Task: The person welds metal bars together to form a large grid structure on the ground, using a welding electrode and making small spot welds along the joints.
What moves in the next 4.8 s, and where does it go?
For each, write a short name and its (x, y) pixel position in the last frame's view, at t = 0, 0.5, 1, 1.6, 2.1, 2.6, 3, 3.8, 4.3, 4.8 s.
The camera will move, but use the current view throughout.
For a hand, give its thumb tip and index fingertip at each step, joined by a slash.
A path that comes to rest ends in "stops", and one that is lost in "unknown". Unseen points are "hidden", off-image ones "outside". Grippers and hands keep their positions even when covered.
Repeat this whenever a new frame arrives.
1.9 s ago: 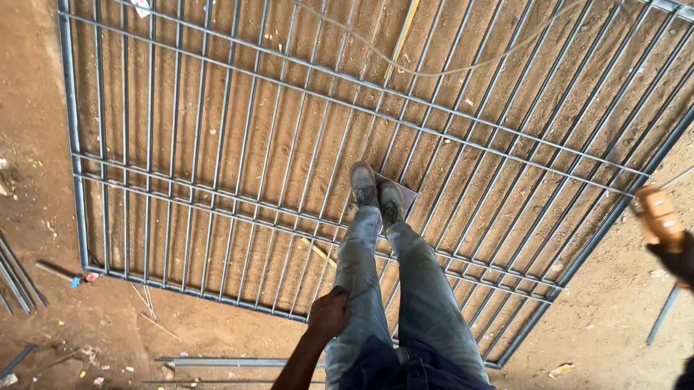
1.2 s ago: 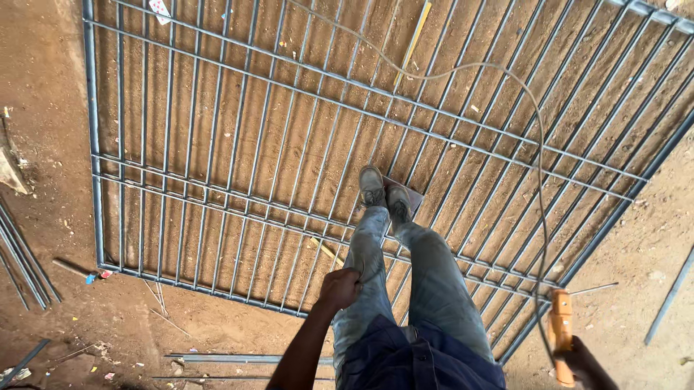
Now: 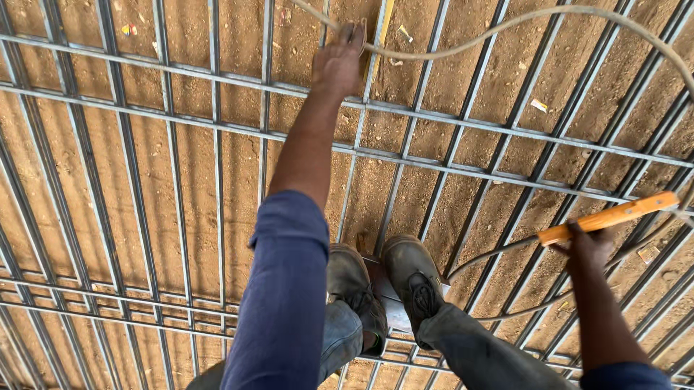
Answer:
orange welding electrode holder: (609, 217) (633, 211) (610, 213) (601, 202) (609, 226) stops
long gray-brown welding cable: (510, 24) (371, 218) (310, 239) (291, 246) stops
white and blue tape measure: hidden hidden (233, 265) (297, 208) (398, 189) (442, 186) (435, 201) (436, 205) (424, 195) (424, 195)
left hand: (345, 71)/(353, 26) (299, 221)/(278, 215) (261, 246)/(262, 224) (336, 191)/(328, 174) (389, 154)/(398, 159) (373, 155)/(366, 151) (368, 114)/(367, 112) (368, 105)/(370, 103) (373, 109)/(373, 100) (373, 119)/(386, 103)
right hand: (570, 221)/(585, 218) (606, 200)/(634, 212) (585, 200)/(607, 201) (578, 198)/(584, 206) (492, 202)/(500, 179) (449, 183)/(444, 171) (436, 196)/(434, 189) (437, 201)/(432, 193) (430, 153)/(431, 146) (422, 118)/(424, 114)

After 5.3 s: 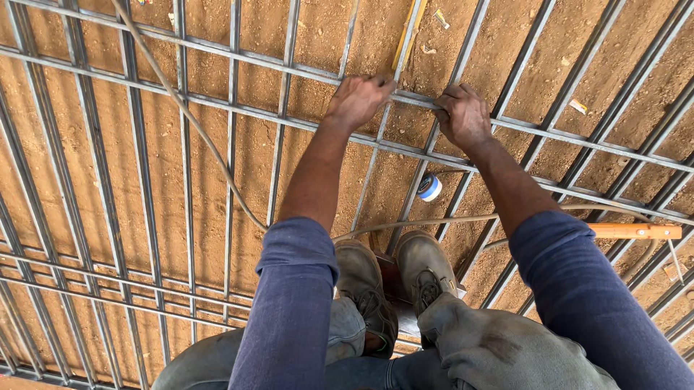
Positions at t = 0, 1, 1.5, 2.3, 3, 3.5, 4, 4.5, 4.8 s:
left hand: (372, 87)/(390, 81) (395, 97)/(388, 94) (383, 98)/(399, 89) (375, 146)/(380, 141) (369, 140)/(383, 136) (371, 139)/(381, 134) (373, 141)/(381, 130) (370, 93)/(369, 88) (372, 88)/(373, 87)
right hand: (438, 108)/(438, 106) (439, 108)/(440, 104) (438, 114)/(439, 105) (415, 160)/(417, 146) (419, 159)/(422, 152) (434, 165)/(442, 138) (434, 167)/(433, 150) (436, 104)/(435, 95) (436, 99)/(437, 94)

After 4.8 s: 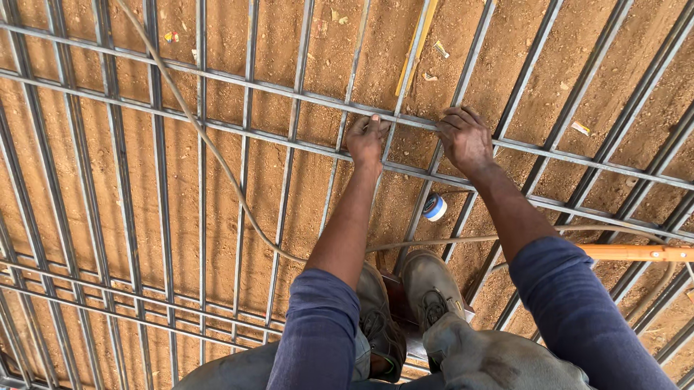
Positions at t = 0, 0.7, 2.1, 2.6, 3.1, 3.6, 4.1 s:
white and blue tape measure: (434, 207) (434, 207) (425, 209) (334, 224) (324, 225) (352, 181) (354, 172)
left hand: (376, 118)/(376, 117) (375, 117)/(373, 116) (451, 239)/(436, 186) (354, 217)/(335, 195) (329, 222)/(325, 220) (355, 180)/(350, 179) (358, 170)/(353, 167)
right hand: (437, 128)/(437, 124) (437, 130)/(435, 123) (433, 201)/(427, 194) (509, 64)/(467, 75) (492, 9)/outside (439, 127)/(441, 112) (438, 132)/(441, 115)

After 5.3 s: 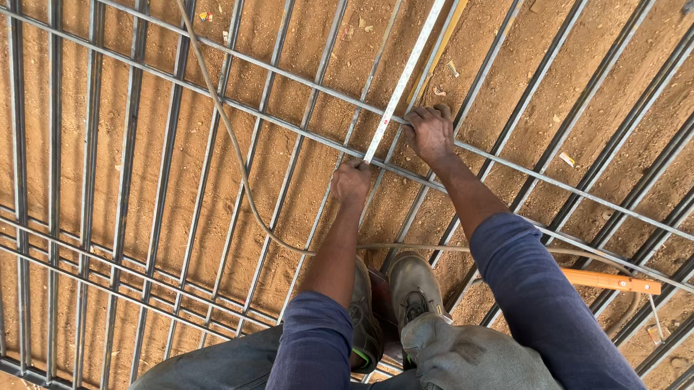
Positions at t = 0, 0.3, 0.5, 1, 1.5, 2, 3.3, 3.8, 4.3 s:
white and blue tape measure: (361, 167) (362, 166) (362, 166) (364, 165) (363, 166) (363, 168) (336, 222) stops
left hand: (361, 166)/(359, 163) (361, 165)/(359, 163) (363, 165)/(360, 163) (363, 166)/(360, 163) (363, 165)/(361, 164) (366, 165)/(361, 163) (425, 178)/(416, 133) (427, 176)/(414, 127) (424, 177)/(413, 126)
right hand: (405, 126)/(407, 119) (405, 124)/(408, 120) (405, 123)/(409, 120) (406, 121)/(409, 119) (405, 123)/(408, 120) (406, 121)/(408, 121) (407, 121)/(408, 121) (407, 123)/(408, 119) (539, 178)/(571, 169)

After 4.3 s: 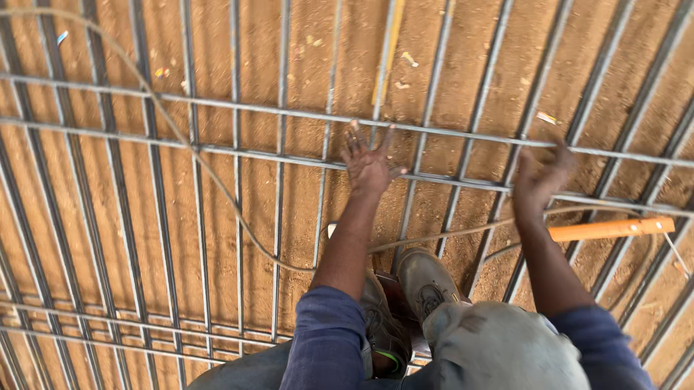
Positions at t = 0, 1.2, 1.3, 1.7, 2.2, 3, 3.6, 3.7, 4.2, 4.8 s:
orange welding electrode holder: (609, 229) (626, 240) (663, 253) (643, 216) (426, 177) (413, 171) stops
left hand: (408, 171)/(389, 122) (399, 178)/(385, 132) (400, 182)/(384, 134) (394, 179)/(381, 128) (393, 175)/(380, 124) (391, 166)/(388, 129) (392, 164)/(389, 126) (392, 164)/(389, 126) (387, 159)/(391, 121) (393, 161)/(390, 124)
right hand: (522, 153)/(552, 138) (611, 220)/(625, 237) (653, 223)/(673, 241) (641, 225)/(648, 207) (433, 205)/(460, 158) (420, 199)/(437, 147) stops

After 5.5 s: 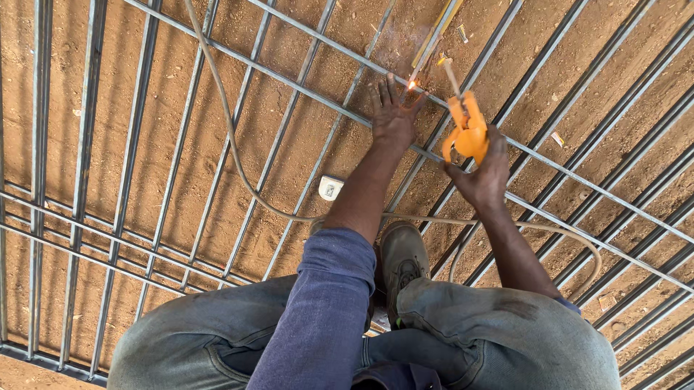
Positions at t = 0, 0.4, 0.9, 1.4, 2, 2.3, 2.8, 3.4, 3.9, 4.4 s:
orange welding electrode holder: (468, 132) (489, 147) (476, 157) (479, 152) (480, 149) stops
left hand: (411, 125)/(425, 92) (395, 121)/(409, 78) (363, 114)/(344, 80) (386, 137)/(364, 103) (388, 144)/(368, 111) (388, 146)/(369, 112) (389, 146)/(367, 113) stops
right hand: (452, 163)/(490, 126) (486, 159)/(495, 133) (470, 158)/(455, 141) (467, 161)/(457, 138) (466, 159)/(457, 135) (467, 157)/(458, 136) (468, 155)/(458, 132) stops

